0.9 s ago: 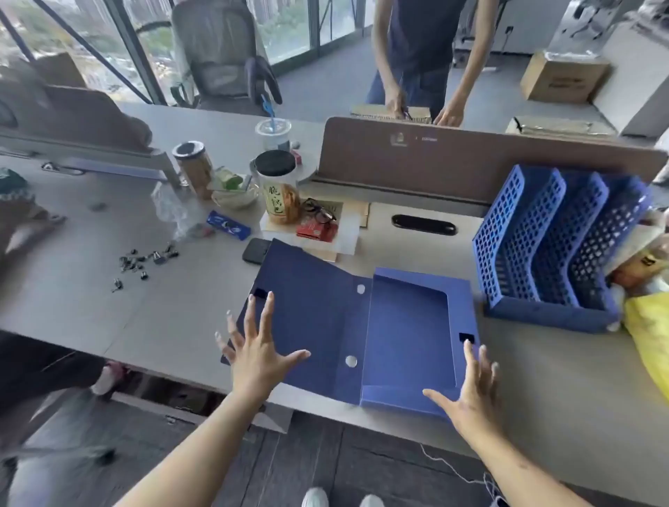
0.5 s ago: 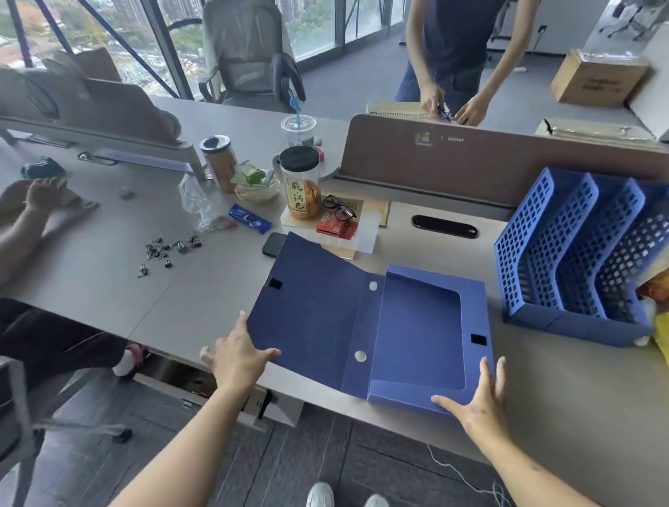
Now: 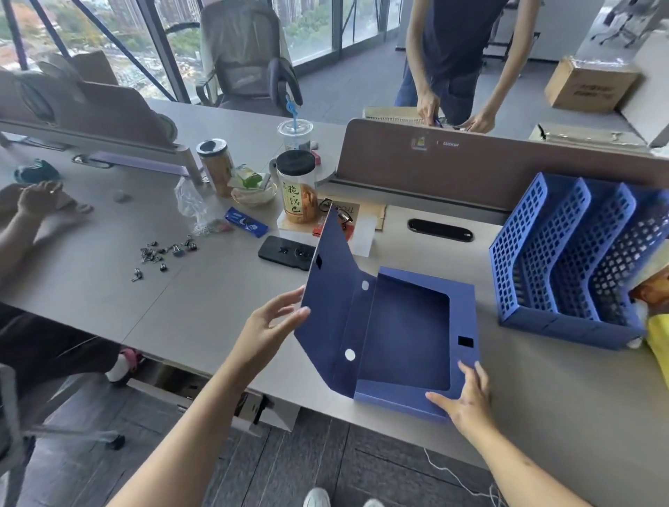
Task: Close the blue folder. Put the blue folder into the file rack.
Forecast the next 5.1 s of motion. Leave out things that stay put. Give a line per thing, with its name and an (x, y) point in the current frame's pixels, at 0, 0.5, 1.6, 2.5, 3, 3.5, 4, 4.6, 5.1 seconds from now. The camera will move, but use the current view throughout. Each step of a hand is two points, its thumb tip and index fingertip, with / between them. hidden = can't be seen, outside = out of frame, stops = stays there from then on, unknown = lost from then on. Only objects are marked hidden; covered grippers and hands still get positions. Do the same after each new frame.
blue box folder: (382, 329) (408, 336) (431, 341) (429, 348) (498, 277) (639, 260) (631, 235) (621, 194) (587, 212)
left hand: (307, 310)/(308, 288) (381, 304)/(359, 296) (432, 342)/(387, 311) (418, 342)/(379, 315) (469, 286)/(436, 242) (601, 240)/(548, 207) outside/(611, 160) (640, 214)/(629, 136) (585, 242)/(588, 177)
right hand: (427, 397)/(459, 367) (460, 297)/(444, 284) (484, 369)/(487, 345) (479, 364)/(484, 363) (573, 283)/(573, 279) outside (651, 228)/outside (602, 236)/(641, 231) (557, 263)/(590, 263)

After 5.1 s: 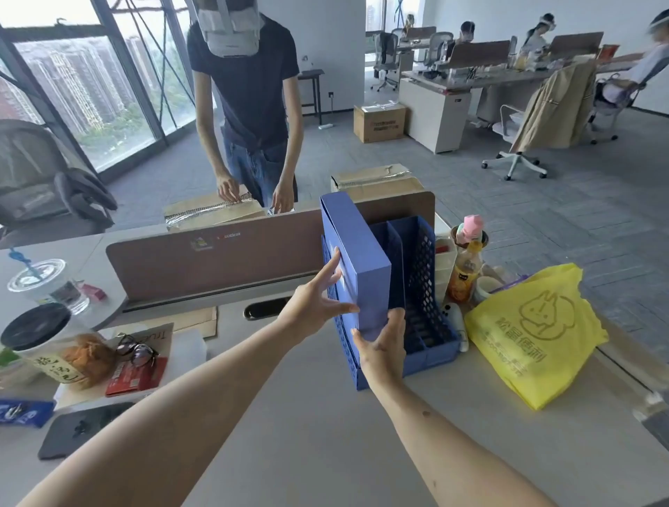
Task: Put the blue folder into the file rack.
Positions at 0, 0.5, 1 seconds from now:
blue box folder: (356, 272) (355, 288) (362, 293)
left hand: (359, 309)/(338, 246) (351, 317)/(339, 272) (339, 318)/(335, 282)
right hand: (355, 330)/(380, 318) (354, 347)/(377, 336) (365, 356)/(387, 328)

